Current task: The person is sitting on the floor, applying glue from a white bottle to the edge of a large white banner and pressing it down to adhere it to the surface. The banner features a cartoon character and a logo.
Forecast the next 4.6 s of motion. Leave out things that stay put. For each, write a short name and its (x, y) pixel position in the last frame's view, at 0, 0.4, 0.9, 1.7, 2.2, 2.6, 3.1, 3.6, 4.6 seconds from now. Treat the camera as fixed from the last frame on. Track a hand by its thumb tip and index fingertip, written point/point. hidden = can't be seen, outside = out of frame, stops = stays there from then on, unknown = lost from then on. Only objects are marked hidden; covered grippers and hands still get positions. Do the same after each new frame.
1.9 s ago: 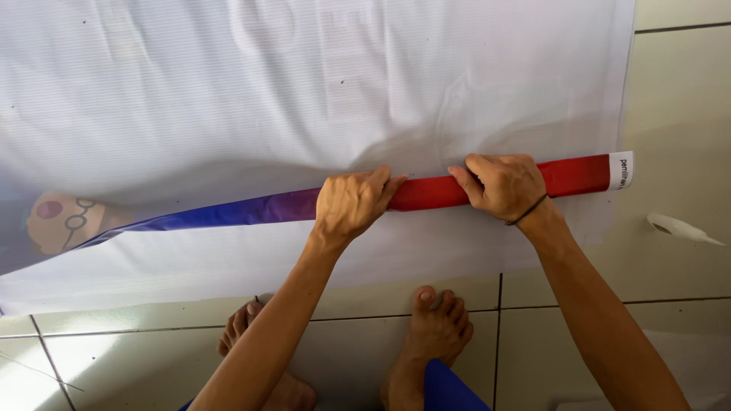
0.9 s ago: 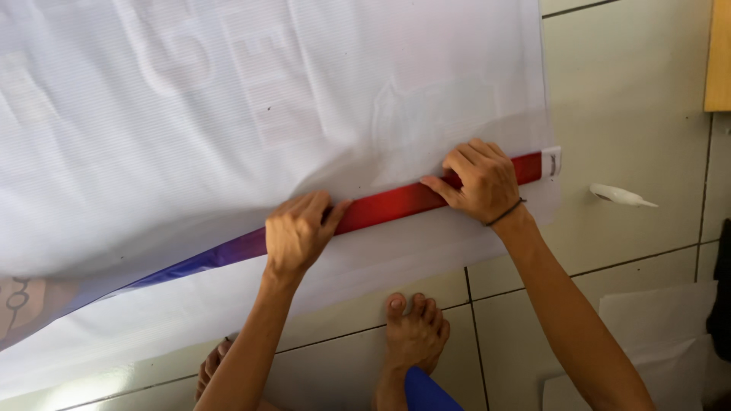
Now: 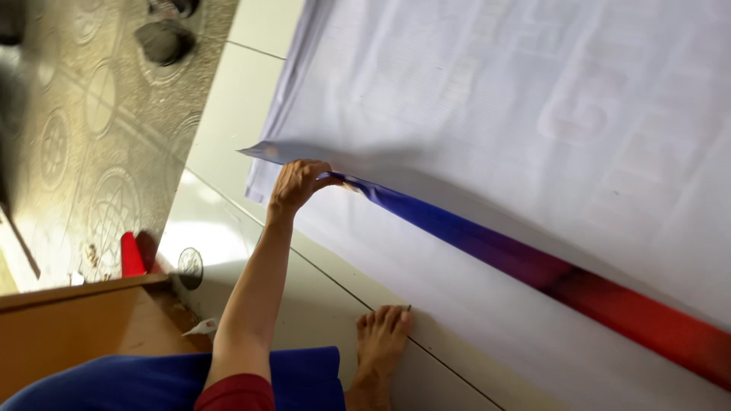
blue and red cartoon banner: (531, 251) (438, 195) (444, 69) (410, 74) stops
large white banner: (503, 314) (503, 314) (503, 314) (503, 314) (503, 314) (407, 199) (404, 195) (405, 193) (410, 190)
left hand: (347, 185)/(333, 181) (203, 212)/(191, 209) (402, 131)/(394, 85) (242, 292)/(254, 255) (325, 297)/(327, 276) (355, 275)/(357, 255) (333, 268)/(349, 268) (394, 277)/(413, 277) (434, 268)/(454, 261)
right hand: (373, 337)/(379, 326) (320, 325)/(324, 311) (354, 305)/(364, 285) (552, 294)/(558, 266) (543, 289)/(557, 268) (551, 271)/(565, 247) (644, 304)/(641, 300) (644, 281)/(646, 283) (553, 266)/(543, 259)

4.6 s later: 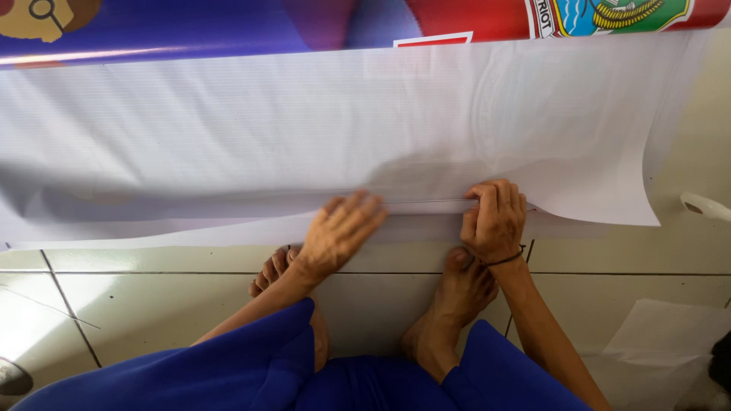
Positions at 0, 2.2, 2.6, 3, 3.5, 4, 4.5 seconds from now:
large white banner: (337, 137) (200, 170) (152, 197) (143, 186) (113, 200) (2, 245) outside
white glue bottle: (706, 207) (536, 153) (344, 145) (274, 113) (220, 83) stops
left hand: (368, 224)/(388, 215) (291, 225)/(282, 191) (166, 224)/(163, 218) (17, 219)/(2, 217) outside outside outside
right hand: (480, 209)/(471, 203) (498, 143)/(520, 129) (352, 145)/(350, 134) (277, 132)/(256, 124) (228, 135)/(228, 97) (141, 268)/(109, 220) (72, 270)/(30, 217)

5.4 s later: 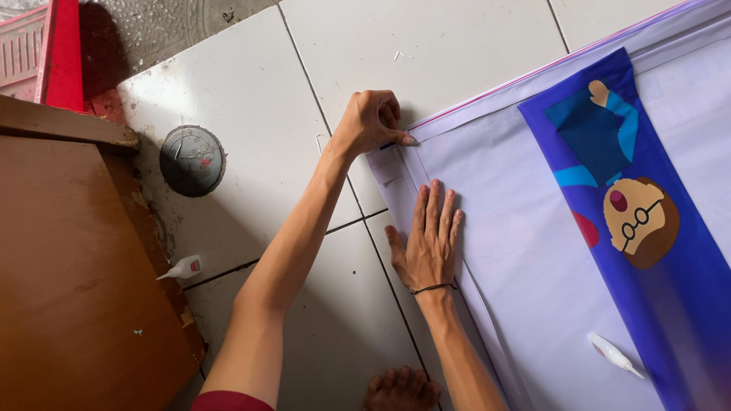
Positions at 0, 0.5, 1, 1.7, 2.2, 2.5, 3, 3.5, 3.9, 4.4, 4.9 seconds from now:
large white banner: (560, 342) (559, 356) (579, 399) outside outside outside outside (592, 399) (587, 389) (583, 388) (589, 402)
left hand: (413, 154)/(400, 128) (415, 151)/(398, 129) (412, 154)/(404, 126) (448, 212)/(464, 181) (465, 231)/(466, 181) (462, 224)/(463, 179) (496, 312)/(515, 275) (491, 308)/(510, 275) stops
right hand: (385, 234)/(425, 194) (360, 204)/(411, 169) (392, 269)/(437, 236) (432, 305)/(476, 270) (423, 306)/(477, 272) (437, 341)/(484, 306) (449, 354)/(492, 322) outside outside outside outside

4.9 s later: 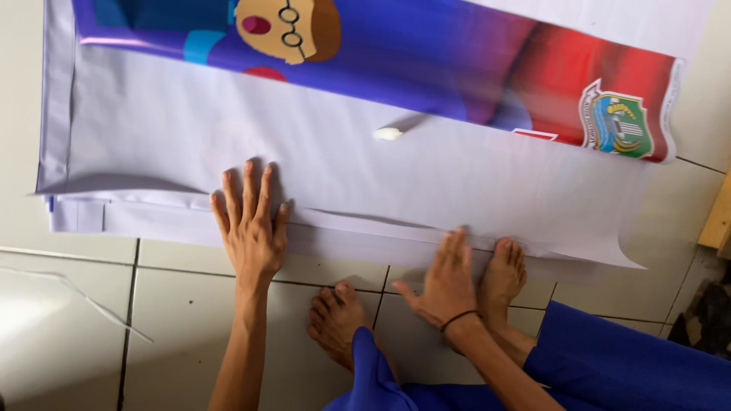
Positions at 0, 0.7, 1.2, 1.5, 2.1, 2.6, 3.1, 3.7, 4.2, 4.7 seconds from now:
large white banner: (417, 183) (418, 189) (422, 180) (393, 184) (375, 187) (353, 182) (357, 179) (372, 186) (398, 196) (403, 189)
white glue bottle: (387, 134) (387, 134) (387, 134) (387, 134) (217, 177) (111, 171) (93, 185) (181, 203) (262, 220) (346, 238)
left hand: (284, 212)/(268, 175) (85, 193)/(64, 154) (68, 188)/(42, 181) (67, 194)/(56, 195) (61, 193)/(64, 196) (56, 201)/(57, 209) (59, 202)/(58, 206) (59, 199)/(60, 202) (57, 200)/(59, 202) (46, 203)/(61, 196)
right hand: (389, 290)/(447, 243) (205, 285)/(215, 212) (338, 205)/(352, 191) (366, 161)/(386, 136) (208, 191)/(196, 160) (110, 187)/(99, 167) (95, 197)/(81, 177) (187, 214)/(180, 205) (264, 231)/(256, 218) (348, 247)/(342, 240)

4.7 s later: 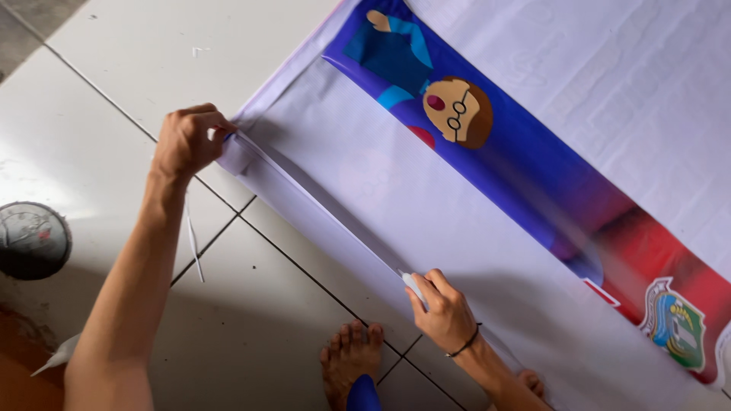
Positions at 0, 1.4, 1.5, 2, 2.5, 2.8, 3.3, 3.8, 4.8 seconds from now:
large white banner: (480, 274) (494, 279) (495, 279) (488, 285) (476, 275) (472, 262) (469, 266) (481, 277) (497, 275)
white glue bottle: (415, 288) (547, 298) (546, 281) (514, 250) stops
right hand: (413, 296)/(413, 287) (545, 309)/(542, 303) (540, 293)/(538, 281) (505, 252)/(518, 248) (433, 280)/(452, 279) (246, 221)/(263, 169) (282, 247)/(296, 191) (296, 262)/(314, 205) (377, 328)/(392, 274)

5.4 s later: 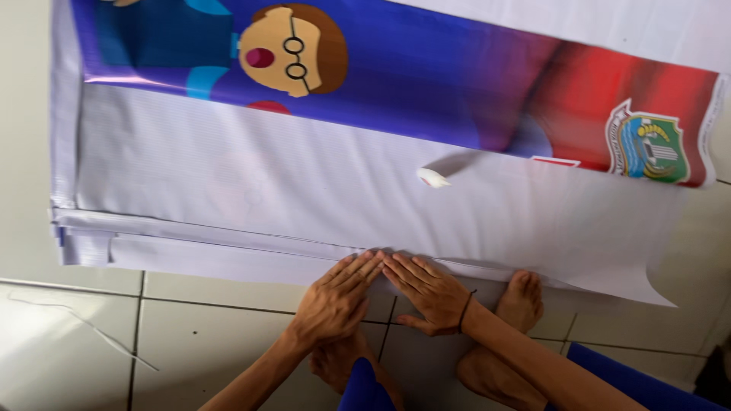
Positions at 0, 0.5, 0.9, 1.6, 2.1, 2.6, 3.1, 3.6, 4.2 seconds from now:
left hand: (368, 302)/(385, 269) (409, 314)/(425, 272) (428, 304)/(454, 277) (273, 287)/(286, 252) (126, 259)/(98, 225) (201, 251)/(194, 217) (132, 247)/(99, 209) (131, 231)/(64, 218) (292, 285)/(279, 243)
right hand: (395, 328)/(386, 276) (459, 329)/(451, 285) (493, 330)/(480, 290) (468, 332)/(461, 283) (362, 321)/(349, 273) (272, 303)/(253, 261) (286, 289)/(269, 255) (290, 291)/(272, 258) (343, 313)/(329, 271)

